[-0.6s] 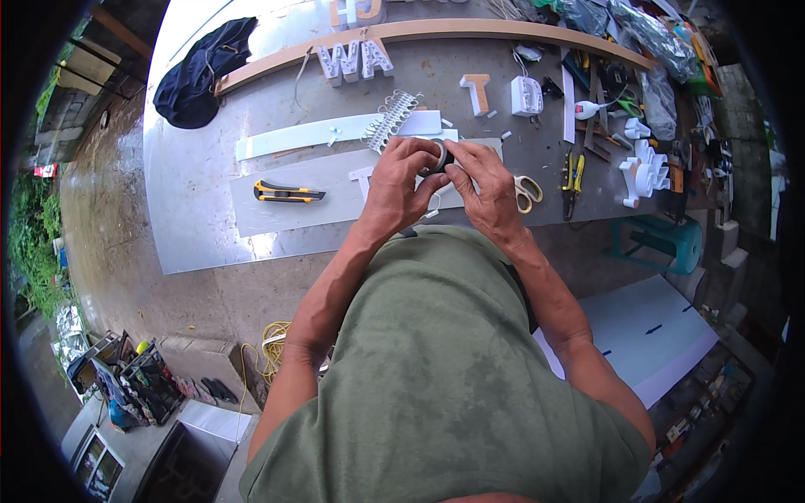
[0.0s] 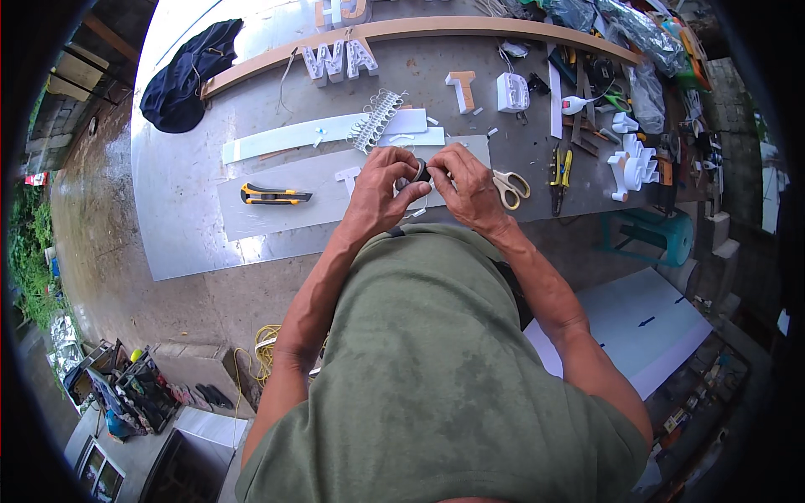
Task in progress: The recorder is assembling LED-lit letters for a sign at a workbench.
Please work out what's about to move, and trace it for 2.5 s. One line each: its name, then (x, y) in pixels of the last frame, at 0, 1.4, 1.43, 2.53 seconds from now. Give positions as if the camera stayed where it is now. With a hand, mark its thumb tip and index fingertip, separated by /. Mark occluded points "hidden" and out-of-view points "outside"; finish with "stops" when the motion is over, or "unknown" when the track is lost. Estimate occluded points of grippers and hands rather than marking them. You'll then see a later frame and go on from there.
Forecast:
black electrical tape roll: (420, 174) (398, 225) (397, 225) (386, 227)
left hand: (424, 192)/(413, 176) (418, 230)/(402, 214) (417, 229)/(398, 217) (413, 228)/(425, 181)
right hand: (432, 172)/(437, 166) (444, 190)/(449, 190) (443, 190)/(448, 189) (501, 196)/(509, 179)

